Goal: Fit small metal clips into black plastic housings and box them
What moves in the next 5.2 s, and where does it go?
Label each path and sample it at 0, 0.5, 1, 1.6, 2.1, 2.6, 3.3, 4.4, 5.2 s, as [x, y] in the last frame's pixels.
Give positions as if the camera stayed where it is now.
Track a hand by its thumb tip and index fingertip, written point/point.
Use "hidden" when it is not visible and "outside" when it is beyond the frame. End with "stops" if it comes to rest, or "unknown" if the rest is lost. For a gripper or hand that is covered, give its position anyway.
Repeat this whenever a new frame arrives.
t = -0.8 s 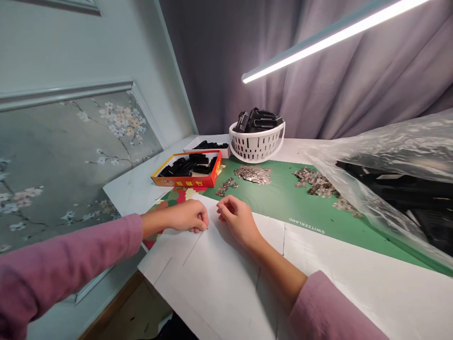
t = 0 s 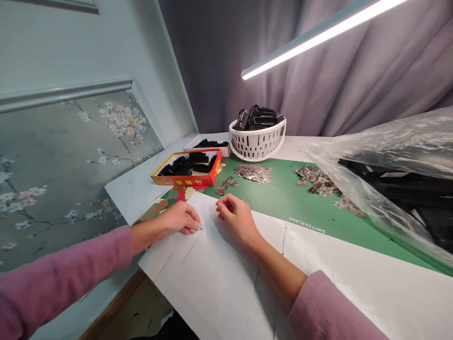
small notched metal clip: [200, 228] [201, 227] [201, 225] [202, 226] [203, 231] [199, 232] [204, 226] [201, 213] [203, 204]
flat rectangular metal plate: hidden hidden hidden hidden hidden hidden hidden [208, 219] [209, 206]
left hand: [202, 221]/[202, 223] [203, 223]/[201, 223] [202, 223]/[201, 223] [203, 224]/[202, 224] [204, 226]/[203, 228] [202, 226]/[200, 227] [207, 220]/[206, 222] [201, 207]/[201, 206] [201, 199]/[200, 199]
right hand: [220, 204]/[219, 209] [220, 203]/[219, 208] [218, 214]/[211, 216] [216, 221]/[214, 221] [215, 222]/[216, 219] [215, 221]/[216, 220] [217, 219]/[218, 219] [218, 216]/[220, 216] [212, 208]/[219, 211]

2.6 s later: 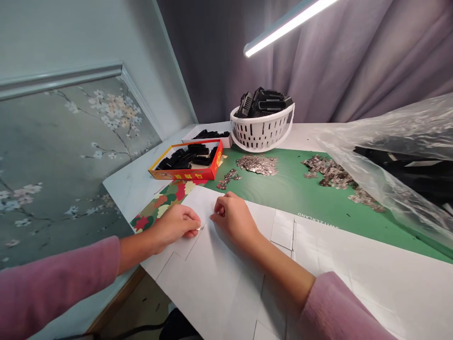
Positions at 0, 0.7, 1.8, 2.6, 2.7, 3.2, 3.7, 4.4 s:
small notched metal clip: [200, 229] [205, 223] [201, 210] [203, 200] [203, 200] [199, 199] stops
flat rectangular metal plate: hidden hidden [209, 216] [210, 202] [210, 202] [215, 193] [215, 190] [209, 195]
left hand: [203, 223]/[201, 224] [208, 217]/[207, 219] [201, 203]/[201, 203] [200, 196]/[200, 196] [199, 195]/[199, 194] [193, 189]/[195, 192] [183, 184]/[185, 191] [189, 156]/[190, 152]
right hand: [217, 217]/[218, 216] [219, 215]/[220, 215] [220, 212]/[222, 212] [213, 205]/[221, 208] [214, 203]/[222, 207] [220, 193]/[225, 201] [220, 193]/[223, 201] [211, 198]/[221, 205]

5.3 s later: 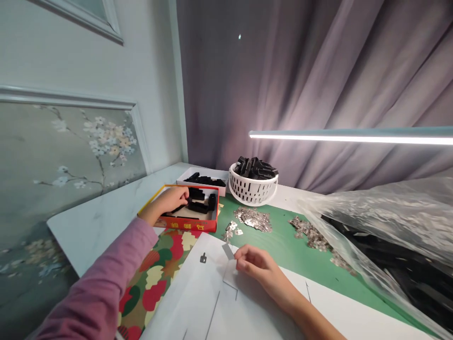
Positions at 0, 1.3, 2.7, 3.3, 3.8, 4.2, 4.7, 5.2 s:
flat rectangular metal plate: [228, 251] [238, 279] [236, 276] [235, 274] [235, 272] [236, 271] [239, 273] hidden
left hand: [191, 198]/[193, 195] [249, 248]/[252, 259] [247, 243]/[249, 259] [245, 235]/[246, 253] [241, 232]/[246, 248] [241, 227]/[247, 249] [237, 225]/[254, 249] [244, 241]/[248, 262]
right hand: [236, 259]/[238, 264] [250, 275]/[253, 286] [253, 277]/[251, 281] [250, 269]/[249, 274] [250, 266]/[249, 271] [250, 267]/[249, 270] [250, 265]/[251, 272] [246, 262]/[242, 252]

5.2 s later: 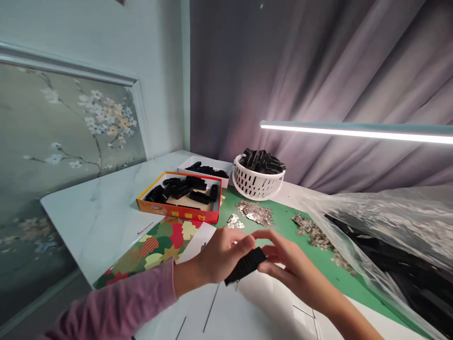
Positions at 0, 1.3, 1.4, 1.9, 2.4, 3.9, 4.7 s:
small notched metal clip: [204, 246] hidden hidden [259, 244] [268, 235] hidden hidden
black ribbed plastic housing: [245, 265] [242, 254] [243, 253] [245, 254] [241, 259] [231, 261] [241, 268]
left hand: [256, 239]/[254, 259] [219, 255]/[221, 261] [230, 252]/[231, 259] [245, 276]/[243, 248] [238, 217]/[248, 238] [236, 247]/[247, 235] unknown
right hand: [253, 259]/[248, 248] [249, 251]/[246, 255] [246, 250]/[240, 254] [259, 244]/[260, 242] [268, 238]/[269, 241] [252, 251]/[252, 259] [246, 257]/[241, 258]

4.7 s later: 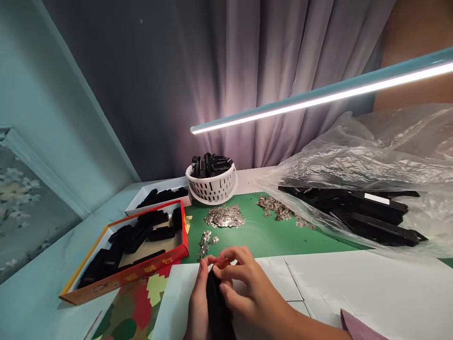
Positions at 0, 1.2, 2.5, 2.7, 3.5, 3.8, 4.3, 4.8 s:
black ribbed plastic housing: [219, 307] [236, 279] [241, 281] [241, 282] [243, 289] [242, 293] [242, 299] [243, 289]
right hand: [222, 287]/[216, 294] [222, 279]/[236, 289] [227, 282]/[242, 290] [228, 283]/[244, 291] [229, 289]/[248, 301] [228, 293]/[244, 304] [226, 293]/[247, 303] [230, 285]/[246, 300]

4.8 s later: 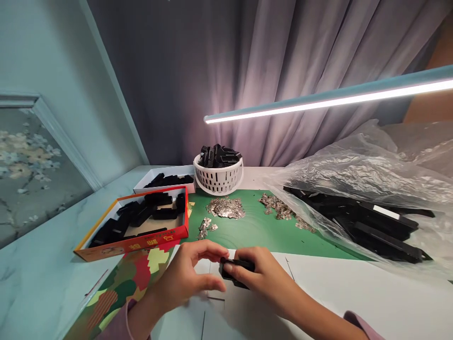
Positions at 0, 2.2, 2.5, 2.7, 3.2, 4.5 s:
black ribbed plastic housing: [236, 271] hidden [248, 309] [236, 294] [215, 242] [216, 248]
small metal clip: hidden hidden hidden [247, 220] [237, 234] [241, 234]
right hand: [224, 265]/[237, 281] [271, 215]/[269, 213] [260, 219]/[259, 219] [249, 220]/[252, 224] [237, 236]/[232, 233] [237, 238]/[240, 234]

